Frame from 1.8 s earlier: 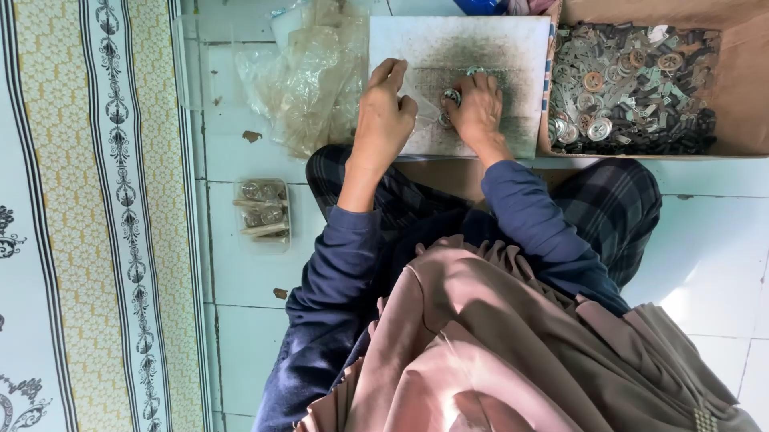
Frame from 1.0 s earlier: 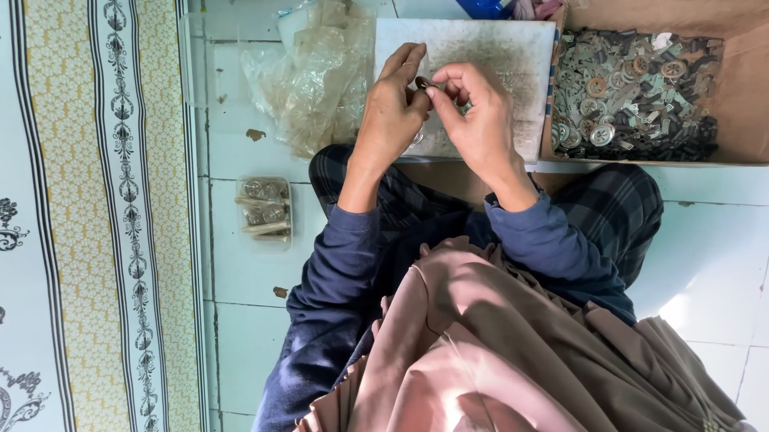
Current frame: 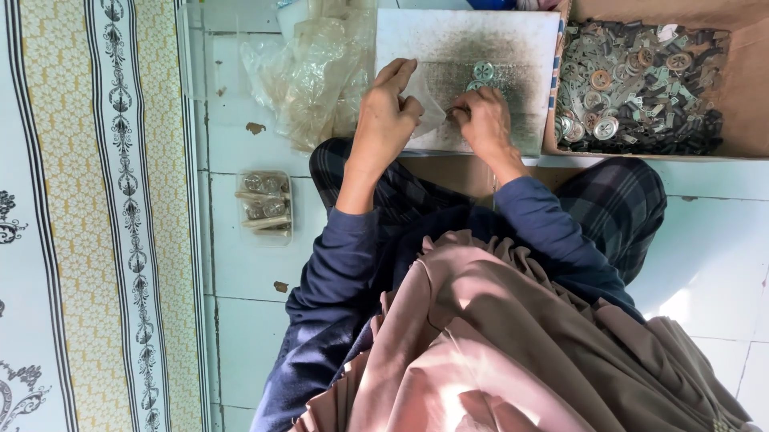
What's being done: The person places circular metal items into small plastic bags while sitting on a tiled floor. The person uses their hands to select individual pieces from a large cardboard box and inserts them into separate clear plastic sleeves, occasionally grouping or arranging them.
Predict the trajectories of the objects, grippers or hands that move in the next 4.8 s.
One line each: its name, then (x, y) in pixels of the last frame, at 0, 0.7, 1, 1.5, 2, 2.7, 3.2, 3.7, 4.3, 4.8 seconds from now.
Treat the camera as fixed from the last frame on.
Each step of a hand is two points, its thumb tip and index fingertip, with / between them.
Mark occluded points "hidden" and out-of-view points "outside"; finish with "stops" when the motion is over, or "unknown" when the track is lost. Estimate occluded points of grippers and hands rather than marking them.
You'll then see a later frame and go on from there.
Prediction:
small clear plastic bag: (424, 106) (420, 103) (429, 98) (437, 98) (449, 92) (433, 104) (442, 95) (439, 96) (429, 87) (440, 88)
round metal disc: (472, 114) (472, 114) (472, 114) (476, 114) (479, 74) hidden hidden hidden hidden hidden
left hand: (408, 101)/(412, 63) (408, 99)/(411, 56) (404, 107)/(412, 67) (408, 107)/(418, 65) (430, 86)/(436, 48) (414, 97)/(416, 60) (425, 99)/(431, 47) (432, 99)/(435, 48) (413, 94)/(413, 44) (428, 91)/(429, 38)
right hand: (457, 111)/(457, 105) (428, 99)/(421, 65) (472, 75)/(465, 50) (476, 118)/(486, 106) (491, 76)/(499, 69) (475, 97)/(487, 86) (490, 83)/(501, 77) (450, 91)/(444, 70) (478, 82)/(488, 55) (496, 63)/(498, 56)

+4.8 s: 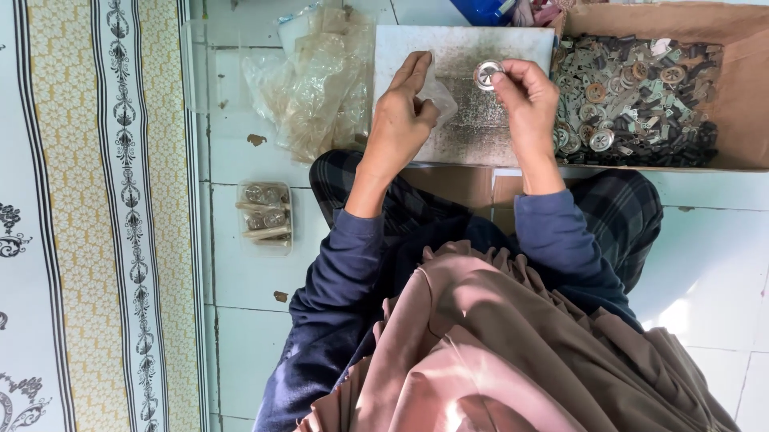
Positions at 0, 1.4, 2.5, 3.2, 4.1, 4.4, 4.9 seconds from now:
small clear plastic bag: (439, 103) (435, 91) (461, 131) (462, 132) (462, 131) (464, 133) (465, 119)
left hand: (427, 107)/(427, 55) (423, 103)/(414, 55) (474, 138)/(482, 107) (461, 135)/(455, 96) (438, 161)/(461, 149) (439, 166)/(455, 153) (458, 163)/(454, 151)
right hand: (493, 78)/(496, 71) (437, 77)/(430, 75) (475, 162)/(470, 153) (467, 127)/(478, 94) (480, 166)/(465, 147) (482, 171)/(472, 164) (472, 166)/(478, 148)

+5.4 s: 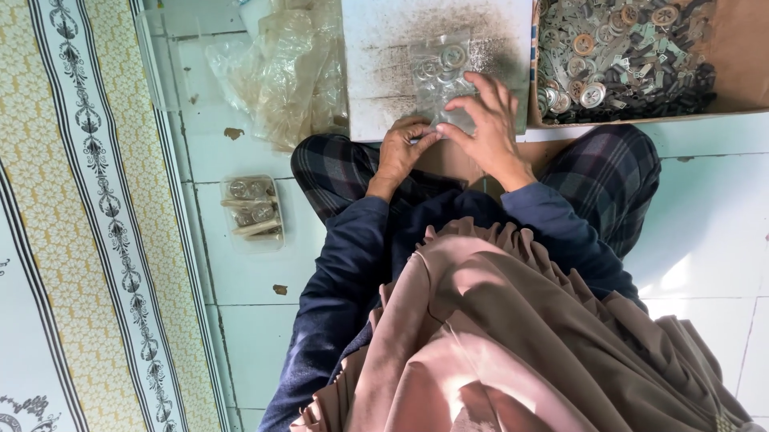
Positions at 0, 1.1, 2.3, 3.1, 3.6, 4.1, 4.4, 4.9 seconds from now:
left hand: (439, 136)/(437, 130) (439, 138)/(436, 111) (436, 133)/(440, 113) (422, 108)/(415, 87) (441, 119)/(443, 98) (429, 110)/(439, 101) (435, 111)/(433, 103) (427, 99)/(430, 100)
right hand: (438, 128)/(448, 111) (456, 105)/(459, 103) (466, 121)/(460, 112) (463, 93)/(467, 82) (470, 94)/(472, 83) (458, 110)/(460, 95) (466, 101)/(467, 102) (468, 97)/(464, 94)

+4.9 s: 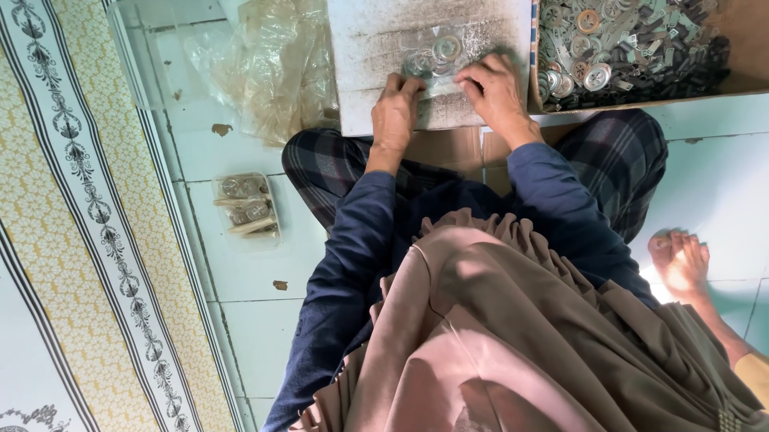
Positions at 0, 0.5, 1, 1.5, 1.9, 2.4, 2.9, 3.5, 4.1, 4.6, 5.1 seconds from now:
strip of clear tape: hidden hidden hidden hidden hidden hidden hidden outside outside outside (451, 64)
left hand: (420, 88)/(422, 88) (423, 94)/(420, 88) (417, 81)/(407, 86) (420, 75)/(403, 78) (424, 83)/(432, 70) (442, 106)/(454, 70) (444, 109)/(455, 72) (444, 107)/(454, 71) (442, 104)/(452, 67) (436, 101)/(448, 65) (436, 107)/(448, 72)
right hand: (463, 84)/(459, 80) (460, 97)/(460, 77) (463, 75)/(472, 74) (465, 73)/(473, 77) (463, 72)/(478, 72) (464, 64)/(468, 60) outside outside outside outside (457, 65)/(453, 55)

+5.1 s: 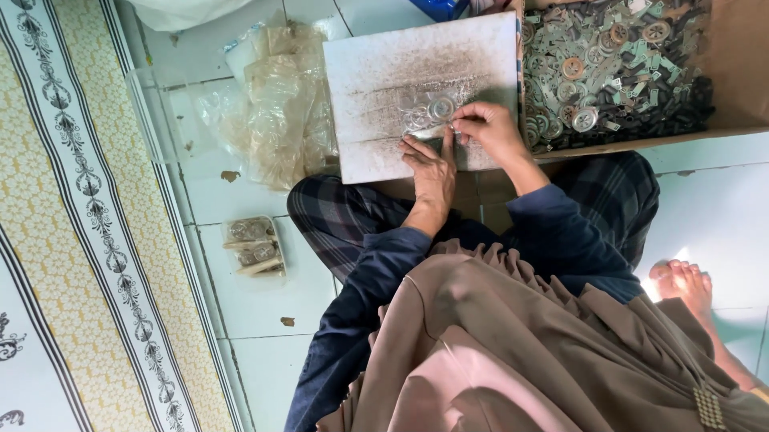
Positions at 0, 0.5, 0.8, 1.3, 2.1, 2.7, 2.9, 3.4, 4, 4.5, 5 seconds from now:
small clear plastic bag: (431, 114) (430, 111) (431, 110) (434, 108) (410, 143) (286, 245) (264, 275) (255, 261) (256, 275) stops
left hand: (437, 158)/(447, 127) (434, 157)/(439, 127) (435, 157)/(442, 127) (437, 155)/(444, 126) (400, 157)/(381, 142) (283, 262)/(270, 259) (262, 290)/(250, 286) (245, 287)/(230, 274) (422, 188)/(432, 175) (490, 169)/(506, 156) (542, 136)/(549, 113)
right hand: (455, 124)/(451, 116) (453, 118)/(449, 114) (452, 122)/(453, 113) (446, 115)/(460, 87) (423, 149)/(429, 138) (295, 248)/(281, 241) (281, 283)/(264, 277) (282, 282)/(267, 270) (479, 171)/(474, 158) (557, 153)/(549, 142) (571, 129)/(566, 117)

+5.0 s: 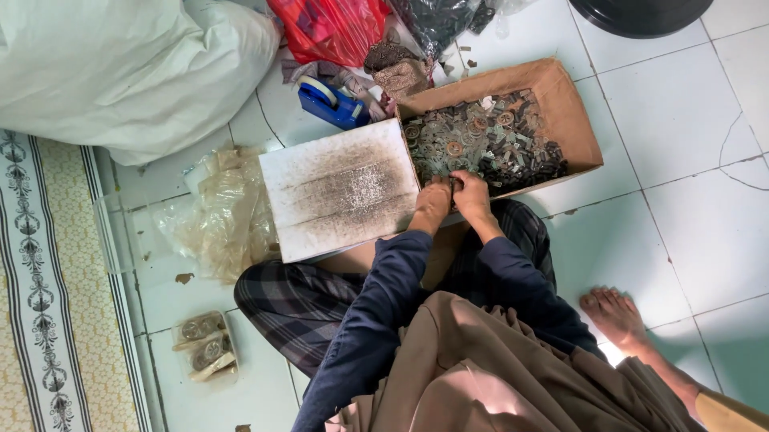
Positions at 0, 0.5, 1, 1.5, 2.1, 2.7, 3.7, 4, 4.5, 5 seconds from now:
round metal disc: hidden hidden hidden (460, 156) (405, 145) (343, 144) (364, 156) stops
round metal disc: hidden hidden hidden hidden (378, 147) (327, 153) (347, 158) stops
round metal disc: (479, 179) (479, 179) (479, 179) (479, 179) (479, 179) (479, 179) hidden hidden (480, 171) (389, 164)
round metal disc: hidden hidden hidden hidden hidden hidden hidden hidden (453, 163) (357, 172)
left hand: (448, 192)/(448, 175) (437, 188)/(433, 166) (436, 181)/(435, 174) (437, 168)/(442, 152) (381, 150)/(380, 137) (333, 158)/(328, 146) (469, 192)/(473, 173) (466, 187)/(467, 180) (456, 163)/(459, 157) (358, 170)/(357, 163)
right hand: (457, 179)/(452, 172) (453, 183)/(447, 157) (450, 175)/(446, 162) (464, 159)/(463, 145) (414, 144)/(412, 134) (354, 146)/(350, 133) (480, 188)/(477, 173) (482, 179)/(483, 176) (490, 158)/(487, 155) (393, 162)/(390, 151)

